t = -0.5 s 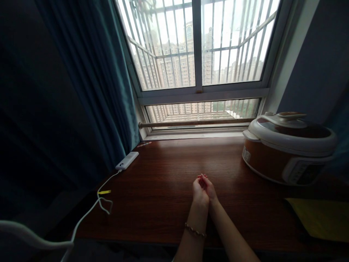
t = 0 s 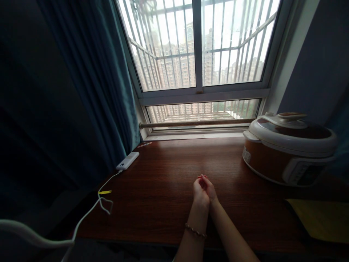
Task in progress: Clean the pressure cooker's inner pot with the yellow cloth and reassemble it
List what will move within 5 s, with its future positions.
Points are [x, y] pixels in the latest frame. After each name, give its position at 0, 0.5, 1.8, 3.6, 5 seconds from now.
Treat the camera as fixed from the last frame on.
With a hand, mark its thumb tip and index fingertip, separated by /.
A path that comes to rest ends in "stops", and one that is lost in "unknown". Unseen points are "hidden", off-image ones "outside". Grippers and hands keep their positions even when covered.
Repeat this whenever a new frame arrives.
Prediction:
yellow cloth with black edging: [323, 220] [323, 220] [323, 220] [228, 201] [142, 215]
right hand: [201, 176]/[202, 176] [201, 176]/[202, 177] [201, 176]/[202, 177] [238, 194]/[234, 189] [229, 201]/[223, 197]

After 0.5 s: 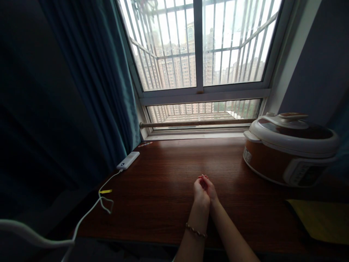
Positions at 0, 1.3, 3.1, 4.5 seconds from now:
yellow cloth with black edging: [323, 221] [323, 221] [228, 201] [143, 214]
left hand: [203, 179]/[202, 178] [203, 179]/[202, 177] [233, 192]/[234, 191] [156, 212]/[156, 196]
right hand: [201, 176]/[202, 177] [201, 176]/[202, 177] [238, 194]/[234, 189] [229, 201]/[223, 197]

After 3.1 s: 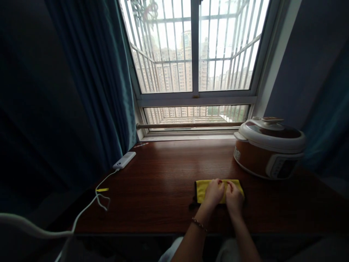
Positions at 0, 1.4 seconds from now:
yellow cloth with black edging: [219, 191] [144, 203]
left hand: [224, 184]/[224, 184] [153, 206]/[154, 192]
right hand: [228, 186]/[225, 183] [220, 192]/[215, 189]

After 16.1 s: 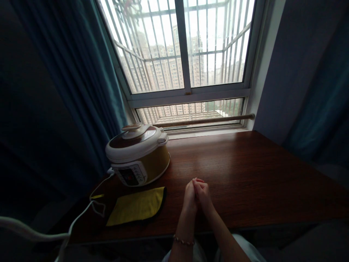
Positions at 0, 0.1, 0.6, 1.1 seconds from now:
yellow cloth with black edging: [138, 206] [138, 206] [151, 201] [171, 195]
left hand: [196, 178]/[199, 183] [194, 178]/[194, 178] [186, 185]/[180, 181] [191, 195]/[185, 187]
right hand: [194, 180]/[195, 192] [196, 179]/[197, 192] [205, 174]/[199, 188] [205, 174]/[200, 187]

